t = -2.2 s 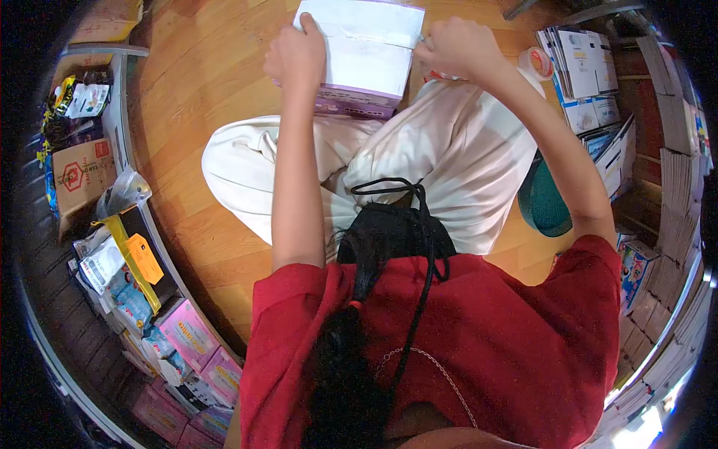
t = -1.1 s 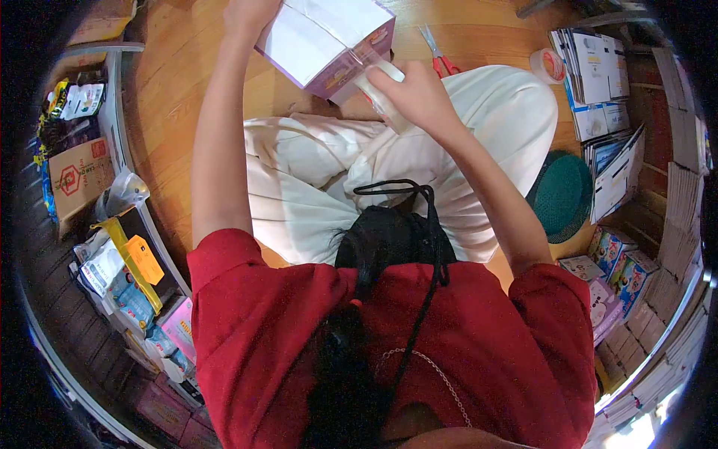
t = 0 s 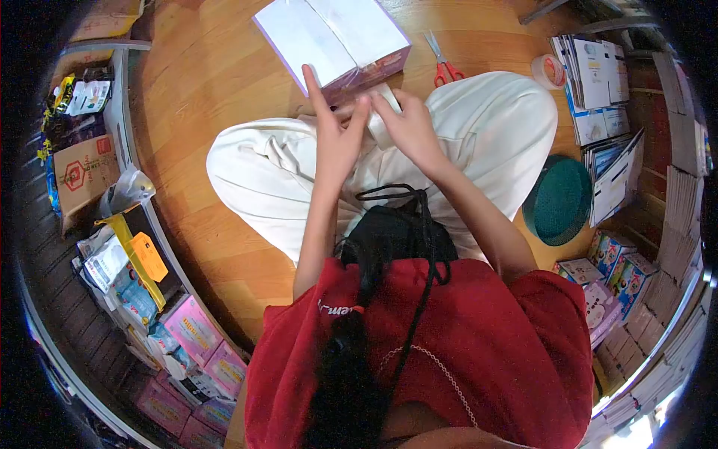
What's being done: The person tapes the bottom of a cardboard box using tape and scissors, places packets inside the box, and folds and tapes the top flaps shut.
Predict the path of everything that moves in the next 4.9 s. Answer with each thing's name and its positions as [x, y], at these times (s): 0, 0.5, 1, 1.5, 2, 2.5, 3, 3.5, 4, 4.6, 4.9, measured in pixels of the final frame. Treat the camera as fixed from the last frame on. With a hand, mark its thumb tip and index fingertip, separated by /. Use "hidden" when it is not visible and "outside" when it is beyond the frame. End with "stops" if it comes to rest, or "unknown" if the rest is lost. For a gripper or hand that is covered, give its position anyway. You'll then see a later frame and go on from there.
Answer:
purple and white cardboard box: [332, 43] [333, 42] [341, 45] [344, 49] [346, 52] stops
roll of clear packing tape: [381, 114] [361, 119] [357, 123] [357, 128] [357, 135] [354, 134] [351, 132] [336, 134] [180, 195] [240, 220] [240, 222]
red-handled scissors: [442, 63] [437, 66] [435, 51] [461, 15] [431, 110] [411, 102] [409, 96] [425, 102] [520, 61] [483, 62] [486, 57]
left hand: [365, 101]/[306, 72] [358, 111]/[294, 72] [352, 119]/[293, 69] [356, 117]/[295, 68] [355, 126]/[295, 73] [351, 127]/[294, 71] [347, 128]/[293, 70] [332, 146]/[278, 88] [197, 208]/[139, 209] [231, 215]/[216, 212] [310, 131]/[309, 117]
right hand: [375, 92]/[379, 106] [448, 71]/[454, 66] [438, 69]/[444, 63] [468, 29]/[457, 10] [441, 125]/[424, 101] [425, 114]/[405, 102] [424, 108]/[410, 103] [461, 125]/[432, 113] [531, 76]/[536, 71] [443, 74]/[447, 63] [504, 70]/[509, 65]

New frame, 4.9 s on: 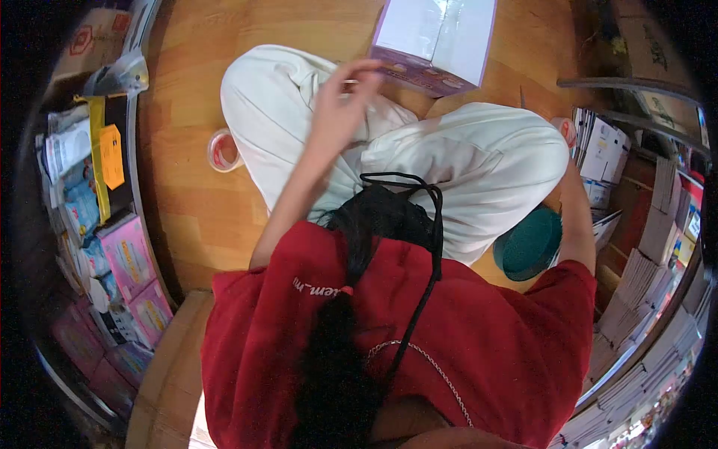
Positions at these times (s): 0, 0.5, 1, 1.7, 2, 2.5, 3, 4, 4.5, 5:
purple and white cardboard box: [433, 40] [430, 43] [430, 42] [431, 43] [430, 43] [427, 55] [426, 57] [425, 48] [434, 34] [420, 3]
left hand: [372, 80]/[373, 68] [414, 69]/[406, 62] [413, 74]/[406, 72] [423, 64]/[419, 60] [419, 64]/[421, 64] [419, 75]/[422, 75] [432, 15]/[433, 0] unknown
right hand: [527, 115]/[533, 113] [498, 28]/[499, 10] [443, 18]/outside [440, 16]/outside [437, 18]/outside [425, 81]/[422, 81] [422, 80]/[417, 84] [423, 73]/[404, 100] [412, 106]/[423, 107] [472, 20]/[484, 7]

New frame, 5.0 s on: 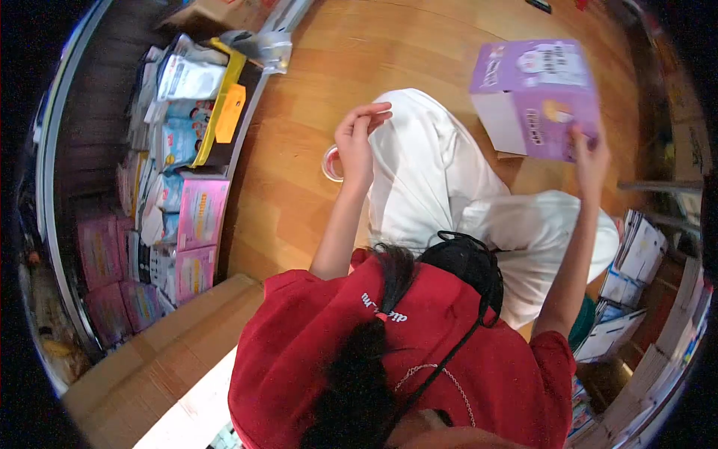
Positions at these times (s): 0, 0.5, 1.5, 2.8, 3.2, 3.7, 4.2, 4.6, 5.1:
purple and white cardboard box: [536, 99] [531, 131] [531, 116] [531, 116] [531, 116] [518, 118] [532, 121] [529, 116] [528, 112]
blue kids' mask packet: hidden hidden hidden [503, 182] [548, 170] [574, 129] [523, 111] stops
left hand: [364, 112]/[381, 105] [489, 130]/[465, 92] [443, 88]/[416, 59] [478, 138]/[474, 124] [544, 117]/[553, 101] [506, 95]/[492, 63] [490, 91]/[486, 69] [484, 90]/[480, 67] [482, 93]/[477, 68]
right hand: [573, 127]/[582, 117] [577, 154]/[569, 145] [596, 160]/[580, 150] [502, 240]/[532, 196] [542, 213]/[553, 190] [612, 154]/[614, 141] [550, 119]/[547, 95] [537, 110]/[533, 96] [525, 133]/[532, 110]

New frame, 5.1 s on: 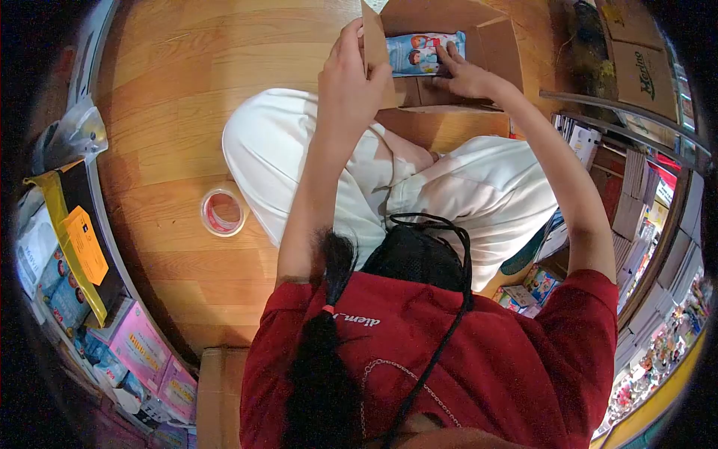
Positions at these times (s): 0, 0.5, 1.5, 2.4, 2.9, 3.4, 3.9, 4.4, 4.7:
purple and white cardboard box: [440, 58] [442, 56] [430, 58] [465, 74] [465, 74] [459, 59] [455, 60] stops
blue kids' mask packet: hidden hidden hidden [100, 123] [502, 40] [423, 62] [412, 84] [413, 88] [416, 77]
left hand: [379, 62]/[363, 24] [382, 67]/[363, 24] [54, 248]/[41, 251] unknown
right hand: [435, 79]/[437, 46] [428, 71]/[418, 52] [440, 78]/[430, 66] [556, 130]/[572, 97] [523, 91]/[549, 35] [452, 90]/[437, 52] [421, 79]/[401, 67] [415, 84]/[392, 70] [407, 100]/[397, 91]

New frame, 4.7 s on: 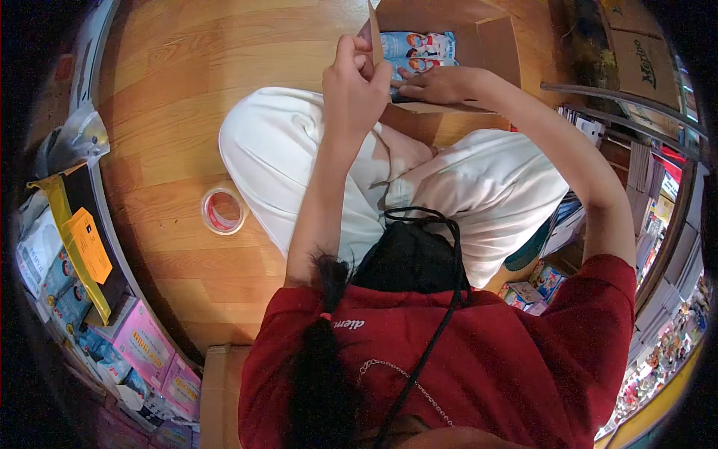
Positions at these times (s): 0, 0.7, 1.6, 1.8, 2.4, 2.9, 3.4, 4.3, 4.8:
purple and white cardboard box: [443, 54] [439, 50] [443, 59] [448, 64] [475, 103] [471, 101] [472, 102] [433, 90] [440, 98]
left hand: [382, 63]/[367, 53] [380, 63]/[368, 54] [369, 59]/[362, 49] [358, 57]/[348, 40] [445, 102]/[425, 96] [438, 122]/[436, 71] [431, 106]/[448, 38] [239, 222]/[227, 210] [226, 241]/[219, 235]
right hand: [402, 94]/[392, 86] [408, 79]/[417, 83] [485, 47]/[498, 28] [516, 80]/[508, 76] [528, 105]/[508, 96] [512, 107]/[491, 102] [513, 62]/[514, 40] [453, 106]/[462, 78] [458, 107]/[468, 79]

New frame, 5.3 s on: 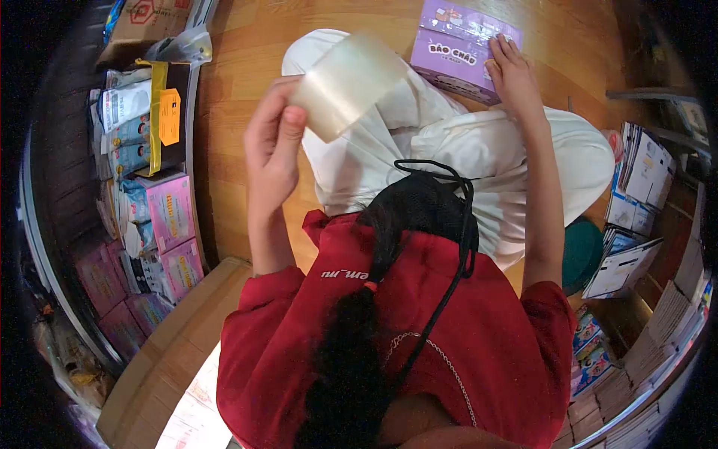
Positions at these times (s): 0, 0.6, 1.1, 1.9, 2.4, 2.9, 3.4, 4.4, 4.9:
roll of clear packing tape: [346, 85] [407, 104] [417, 115] [512, 127] [517, 131] [514, 136] [511, 144] [516, 128] [499, 129]
left hand: [299, 106]/[314, 84] [334, 103]/[374, 86] [345, 99]/[392, 94] [498, 141]/[503, 100] [497, 134]/[498, 107] [474, 113]/[469, 103] [478, 131]/[478, 125] [519, 114]/[517, 71] [461, 77]/[448, 50]
right hand: [489, 61]/[492, 39] [484, 60]/[494, 37] [502, 48]/[524, 8] [535, 147]/[544, 143] [529, 156]/[547, 147] [520, 177]/[542, 163] [496, 190]/[528, 171] [570, 166]/[561, 133] [516, 146]/[522, 131]

